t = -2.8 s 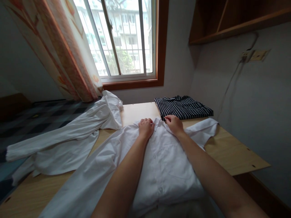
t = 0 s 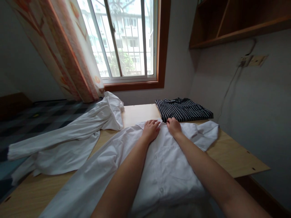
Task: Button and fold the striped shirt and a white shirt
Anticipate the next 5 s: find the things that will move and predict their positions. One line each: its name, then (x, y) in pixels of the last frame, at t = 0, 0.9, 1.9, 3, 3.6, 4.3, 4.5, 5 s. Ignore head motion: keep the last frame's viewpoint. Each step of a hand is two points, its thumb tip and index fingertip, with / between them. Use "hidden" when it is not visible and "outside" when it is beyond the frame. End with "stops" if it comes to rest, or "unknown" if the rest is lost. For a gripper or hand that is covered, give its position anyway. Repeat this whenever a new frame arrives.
left hand: (159, 128)/(160, 124) (161, 130)/(160, 124) (142, 138)/(139, 132) (129, 135)/(131, 131) (141, 130)/(139, 125) stops
right hand: (168, 122)/(167, 122) (170, 129)/(170, 124) (173, 127)/(172, 124) (173, 128)/(171, 124) (173, 128)/(171, 124) (169, 128)/(166, 124) (160, 129)/(157, 124) (153, 130)/(153, 124)

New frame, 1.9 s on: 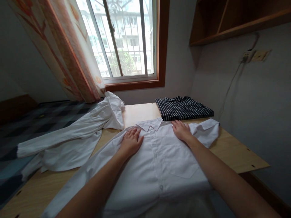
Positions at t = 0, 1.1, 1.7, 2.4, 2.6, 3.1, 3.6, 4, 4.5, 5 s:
left hand: (142, 137)/(139, 130) (129, 134)/(132, 130) (141, 128)/(140, 124) (142, 131)/(139, 124) (142, 130)/(139, 124) (142, 130)/(139, 124) (144, 130)/(140, 123) (144, 130)/(142, 124) (151, 134)/(148, 126) (145, 132)/(143, 125)
right hand: (173, 126)/(172, 122) (173, 126)/(171, 122) (173, 126)/(171, 122) (169, 126)/(166, 122) (159, 128)/(157, 123) (153, 128)/(153, 123) (153, 128)/(153, 123) (165, 120)/(162, 119) (170, 122)/(166, 120) (155, 132)/(157, 127)

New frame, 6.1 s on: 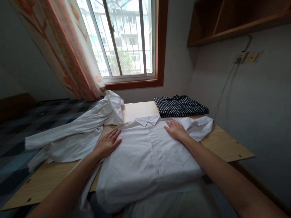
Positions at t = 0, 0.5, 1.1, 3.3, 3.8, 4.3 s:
white button-up shirt: (154, 154) (155, 155) (155, 155) (155, 154) (156, 148) (148, 153)
left hand: (120, 140)/(120, 131) (120, 140)/(120, 132) (121, 139)/(121, 132) (137, 126)/(141, 128) unknown
right hand: (165, 127)/(167, 121) (183, 125)/(183, 120) (177, 120)/(177, 119) (169, 112)/(167, 113) (178, 83)/(179, 86) (173, 97)/(175, 101)

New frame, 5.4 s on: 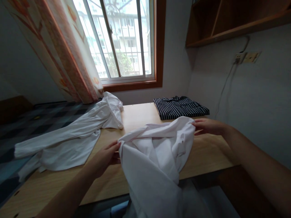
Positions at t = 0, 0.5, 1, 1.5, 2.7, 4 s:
white button-up shirt: (152, 170) (152, 170) (147, 167) (153, 169) (153, 160) (158, 160)
right hand: (190, 125)/(188, 126) (195, 116)/(197, 118) (196, 114)/(204, 117) (181, 135)/(188, 136) (165, 111)/(164, 111) (169, 130)/(168, 124)

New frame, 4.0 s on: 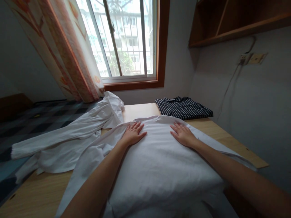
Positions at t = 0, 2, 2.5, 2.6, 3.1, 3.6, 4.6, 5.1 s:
left hand: (146, 132)/(143, 125) (75, 190)/(79, 191) (112, 161)/(109, 154) (131, 151)/(128, 151) (167, 139)/(166, 142) (127, 127)/(127, 122) (125, 130)/(125, 124) (125, 130)/(124, 124)

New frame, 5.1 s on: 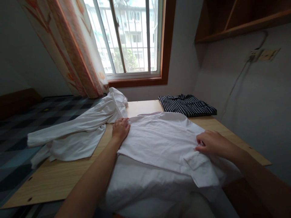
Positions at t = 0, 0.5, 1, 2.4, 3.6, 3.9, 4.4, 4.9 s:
white button-up shirt: (161, 158) (161, 158) (161, 159) (162, 158) (159, 147) (155, 142) stops
left hand: (129, 125)/(128, 119) (129, 125)/(128, 119) (122, 119)/(122, 114) (127, 156)/(125, 160) (124, 103)/(124, 105) (119, 103)/(119, 100) (134, 122)/(134, 117) (125, 128)/(128, 119)
right hand: (196, 149)/(200, 147) (202, 145)/(198, 145) (200, 146)/(196, 143) (195, 143)/(190, 140) (179, 91)/(178, 91) (173, 92)/(173, 90) (165, 113)/(163, 110) (176, 124)/(172, 126)

